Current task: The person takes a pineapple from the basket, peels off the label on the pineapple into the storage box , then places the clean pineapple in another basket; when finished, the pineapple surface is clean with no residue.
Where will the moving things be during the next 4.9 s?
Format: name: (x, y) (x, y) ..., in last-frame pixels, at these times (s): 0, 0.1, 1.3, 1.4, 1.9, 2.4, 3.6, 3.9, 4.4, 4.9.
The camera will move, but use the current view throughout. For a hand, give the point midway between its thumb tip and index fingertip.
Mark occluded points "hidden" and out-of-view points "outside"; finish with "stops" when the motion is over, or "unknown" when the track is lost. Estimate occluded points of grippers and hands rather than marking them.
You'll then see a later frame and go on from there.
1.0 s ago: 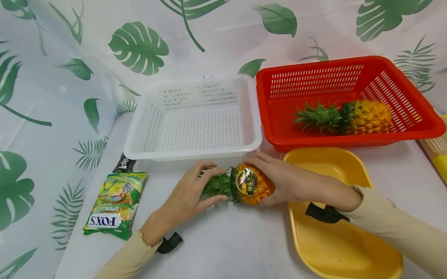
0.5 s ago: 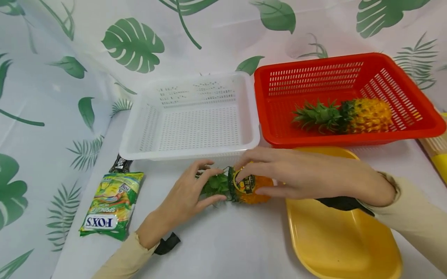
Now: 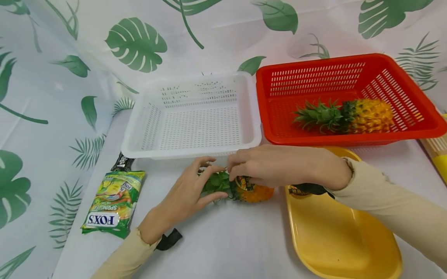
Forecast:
black and gold label sticker: (244, 183) (244, 183) (277, 187) (281, 188) (328, 191) (335, 209) stops
right hand: (247, 180) (247, 179) (275, 192) (287, 189) (329, 191) (335, 199) (338, 200) (340, 210) (318, 191) (313, 201)

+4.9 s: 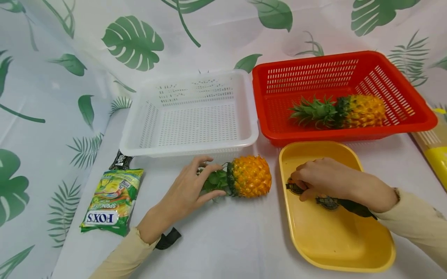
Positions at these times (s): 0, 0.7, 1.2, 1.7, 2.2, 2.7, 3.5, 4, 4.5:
small orange pineapple: (238, 178) (238, 180) (237, 183) (237, 183) (237, 183) (237, 184) (314, 104) (329, 70) (324, 70)
left hand: (231, 180) (230, 183) (229, 184) (229, 184) (229, 185) (227, 185) (244, 168) (282, 153) (285, 132)
right hand: (309, 195) (259, 180) (251, 183) (249, 183) (252, 183) (254, 184) (334, 111) (355, 75) (348, 73)

